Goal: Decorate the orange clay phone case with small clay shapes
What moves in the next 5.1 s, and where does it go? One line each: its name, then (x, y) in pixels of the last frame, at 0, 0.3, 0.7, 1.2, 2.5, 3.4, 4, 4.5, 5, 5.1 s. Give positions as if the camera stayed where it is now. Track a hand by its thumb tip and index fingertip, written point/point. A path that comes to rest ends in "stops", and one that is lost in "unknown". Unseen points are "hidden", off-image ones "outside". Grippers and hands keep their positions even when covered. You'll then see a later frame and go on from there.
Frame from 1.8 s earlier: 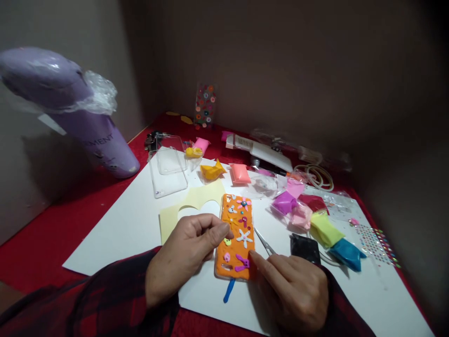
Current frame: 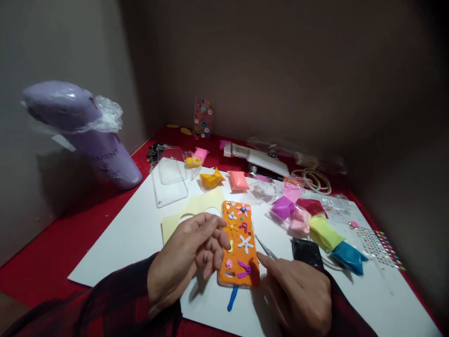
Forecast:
small blue rhinestone: hidden hidden hidden hidden hidden (241, 258) hidden hidden (249, 277) (249, 274)
left hand: (220, 218)/(226, 226) (226, 227)/(232, 242) (240, 242)/(240, 276) (239, 245)/(241, 288) (239, 247)/(244, 280) (240, 250)/(240, 262) (242, 252)/(235, 256) (257, 279)/(247, 281) (248, 269)/(248, 278) (246, 266)/(248, 275)
right hand: (270, 272)/(259, 257) (271, 260)/(259, 243) (246, 261)/(240, 258) (243, 265)/(241, 279) (248, 264)/(246, 275) (244, 261)/(241, 276) (256, 276)/(254, 272) unknown

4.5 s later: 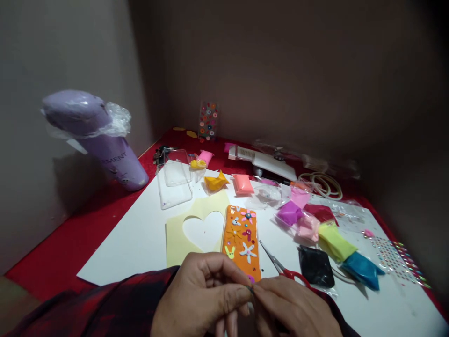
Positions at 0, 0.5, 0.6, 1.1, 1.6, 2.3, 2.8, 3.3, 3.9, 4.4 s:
small green rhinestone: hidden hidden hidden (238, 263) (241, 268) (246, 270) (245, 272) stops
small blue rhinestone: hidden (252, 286) (251, 283) (250, 276) (247, 277) (242, 279) hidden hidden hidden hidden
left hand: (260, 289)/(249, 290) (251, 278)/(251, 286) (249, 274)/(250, 283) (237, 249)/(245, 268) (246, 265)/(245, 267) (248, 269)/(258, 268) (248, 270)/(245, 267) (250, 273)/(242, 274) (252, 282)/(246, 279) (249, 272)/(250, 273)

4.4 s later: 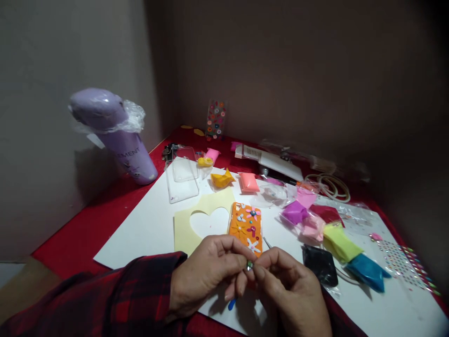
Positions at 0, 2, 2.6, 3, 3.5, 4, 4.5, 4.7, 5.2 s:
small purple rhinestone: hidden hidden hidden hidden (255, 253) (267, 246) (264, 243) (260, 247) (255, 252)
left hand: (255, 262)/(255, 264) (263, 280)/(253, 279) (256, 266)/(256, 275) (254, 268)/(253, 276) (244, 252)/(241, 253) (239, 238)/(232, 246) (241, 243)/(239, 243) (241, 244)/(246, 244) (250, 249)/(249, 252)

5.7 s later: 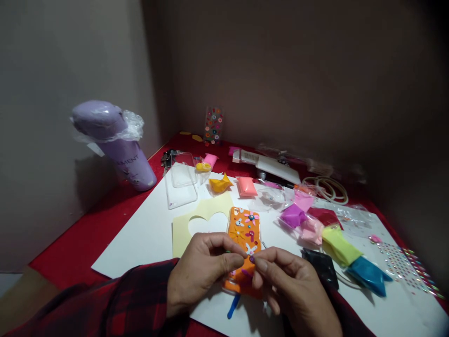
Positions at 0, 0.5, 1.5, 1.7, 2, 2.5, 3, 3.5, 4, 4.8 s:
small purple rhinestone: (252, 258) (249, 262) (249, 267) (251, 268) (253, 266) hidden hidden hidden hidden hidden
left hand: (246, 255)/(245, 257) (246, 264)/(248, 270) (245, 271)/(250, 276) (249, 268)/(249, 274) (252, 266)/(248, 271) (242, 243)/(243, 248) (244, 243)/(242, 251) (239, 242)/(242, 250) stops
right hand: (254, 256)/(252, 270) (251, 256)/(250, 278) (249, 261)/(252, 284) (251, 264)/(250, 285) (256, 258)/(254, 281) (280, 238)/(277, 241) (279, 235)/(275, 237) (282, 235)/(276, 239) stops

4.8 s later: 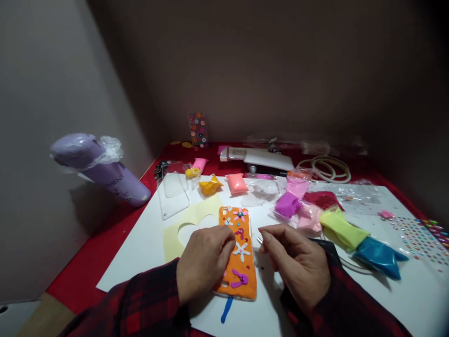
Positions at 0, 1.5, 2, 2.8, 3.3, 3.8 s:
left hand: (231, 241)/(233, 248) (198, 219)/(202, 223) (197, 225)/(203, 217) (235, 282)/(230, 281) (246, 288)/(241, 301) (247, 307)/(243, 315)
right hand: (264, 233)/(260, 237) (246, 261)/(230, 248) (266, 307)/(245, 282) (246, 316)/(241, 299) (249, 310)/(239, 306) (252, 313)/(243, 320)

